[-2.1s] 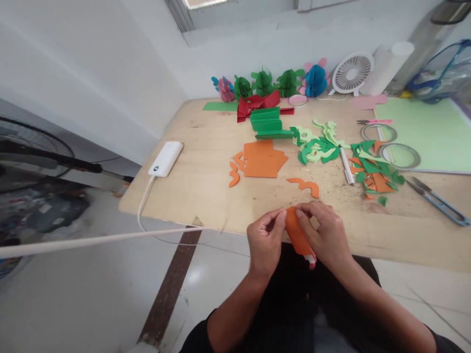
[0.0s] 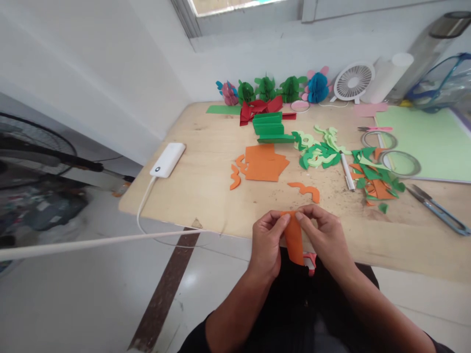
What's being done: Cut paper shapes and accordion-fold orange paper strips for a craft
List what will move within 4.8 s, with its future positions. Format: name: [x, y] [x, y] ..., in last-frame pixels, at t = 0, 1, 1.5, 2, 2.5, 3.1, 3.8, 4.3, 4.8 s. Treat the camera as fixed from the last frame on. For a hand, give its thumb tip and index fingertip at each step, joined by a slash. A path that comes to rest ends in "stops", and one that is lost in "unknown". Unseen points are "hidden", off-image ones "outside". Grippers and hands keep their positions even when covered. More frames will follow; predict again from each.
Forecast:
orange paper strip: [294, 238] [296, 245] [300, 256] [309, 259] [310, 254] [304, 249] [308, 247] stops
left hand: [292, 215]/[288, 223] [294, 222]/[295, 229] [297, 233]/[299, 243] [307, 240]/[304, 254] [309, 239]/[308, 248] [305, 238]/[301, 250] [309, 237]/[306, 248] [314, 238]/[311, 240] [314, 240]/[313, 241]
right hand: [298, 214]/[295, 219] [301, 221]/[300, 229] [306, 230]/[305, 235] [314, 231]/[308, 236] [309, 231]/[308, 239] [308, 236]/[305, 240] [309, 230]/[308, 237] [316, 227]/[310, 236] [310, 233]/[310, 238]

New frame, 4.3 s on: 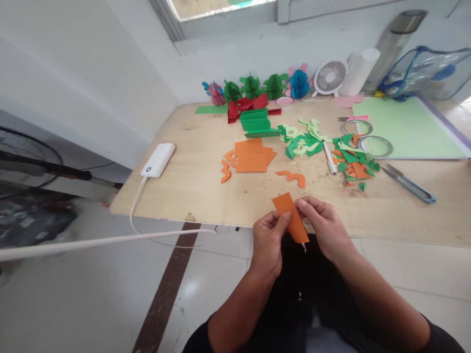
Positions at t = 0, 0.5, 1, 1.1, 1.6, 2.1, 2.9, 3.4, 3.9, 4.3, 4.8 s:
orange paper strip: [291, 218] [292, 219] [293, 218] [294, 217] [297, 220] [294, 219] [289, 215] [281, 211] [274, 206] stops
left hand: [294, 211]/[294, 215] [295, 213]/[296, 215] [298, 211]/[299, 213] [298, 211]/[298, 212] [294, 210]/[296, 223] [292, 210]/[294, 224] [288, 211]/[286, 225] [284, 207]/[284, 215] [277, 204]/[278, 210] [277, 205]/[277, 214] [274, 206]/[271, 217]
right hand: [297, 202]/[293, 212] [292, 208]/[294, 214] [300, 202]/[296, 214] [299, 203]/[295, 214] [294, 205]/[295, 213] [294, 207]/[296, 214] [286, 200]/[290, 209] [288, 204]/[287, 213] [284, 213]/[284, 216] [286, 212]/[283, 217] [287, 210]/[288, 222]

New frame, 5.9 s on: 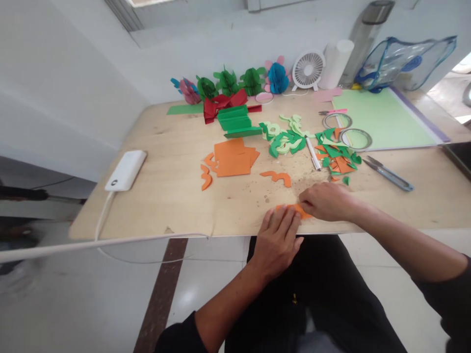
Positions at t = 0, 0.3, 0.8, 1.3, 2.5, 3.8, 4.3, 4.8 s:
right hand: [305, 201]/[310, 210] [308, 200]/[315, 210] [310, 237]/[300, 221] [307, 240]/[303, 218] [324, 219]/[321, 202] [313, 206]/[309, 201] [313, 224]/[307, 212] [326, 234]/[321, 215]

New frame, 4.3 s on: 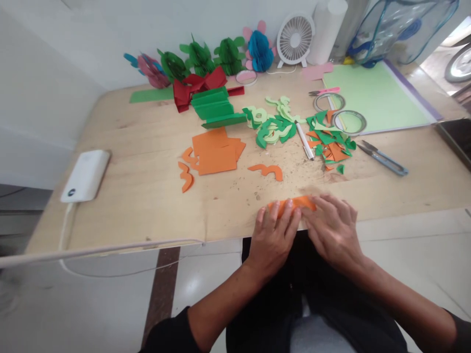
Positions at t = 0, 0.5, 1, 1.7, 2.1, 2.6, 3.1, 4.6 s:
orange paper strip: [293, 205] [293, 206] [288, 208] [291, 208] [295, 211] [294, 211] [298, 211] [299, 213]
left hand: [293, 232]/[298, 212] [292, 233]/[298, 213] [275, 236]/[280, 215] [287, 237]/[283, 207] [278, 226]/[273, 205] [279, 221]/[274, 213] [281, 221]/[276, 200] [273, 216]/[272, 192]
right hand: [309, 220]/[303, 208] [323, 228]/[317, 209] [312, 231]/[305, 213] [303, 230]/[299, 203] [317, 222]/[315, 201] [307, 213]/[307, 202] [312, 212]/[306, 198] [308, 217]/[307, 218]

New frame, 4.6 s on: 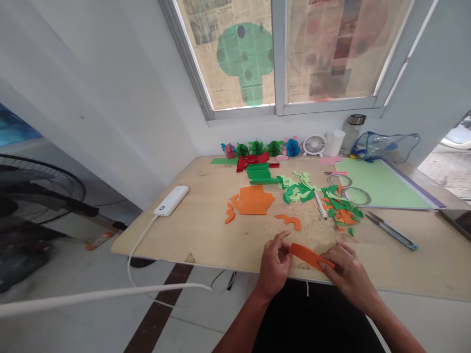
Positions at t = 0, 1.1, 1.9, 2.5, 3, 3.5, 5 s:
orange paper strip: [252, 191] [252, 191] [252, 191] [252, 191] [250, 190] hidden [256, 202]
left hand: [289, 257]/[290, 234] [256, 204]/[258, 198] [261, 186]/[264, 181] [251, 214]/[252, 216] [252, 201]/[252, 194] unknown

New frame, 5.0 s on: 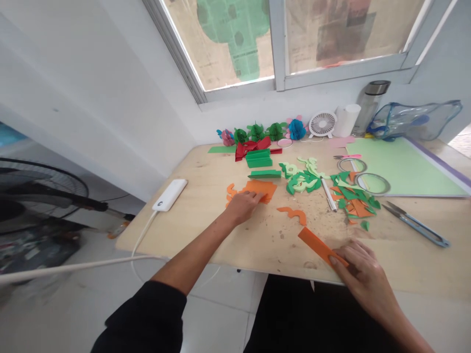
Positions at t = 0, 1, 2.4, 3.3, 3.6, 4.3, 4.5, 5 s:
orange paper strip: [322, 249] [336, 222] stops
orange paper strip: [258, 194] [293, 250] [296, 242] [296, 240] [295, 258] [292, 254] stops
left hand: [251, 203]/[260, 198] [288, 263]/[300, 256] [285, 245]/[279, 227] [281, 246]/[279, 223] [280, 264]/[291, 247] [279, 259]/[277, 237] [279, 257]/[276, 236] [278, 256]/[273, 235]
right hand: [332, 258]/[331, 261] [312, 259]/[304, 253] [314, 242]/[318, 219] [318, 246]/[312, 224] [320, 271]/[303, 252] [311, 260]/[304, 252] [311, 260]/[306, 248] [314, 258]/[308, 247]

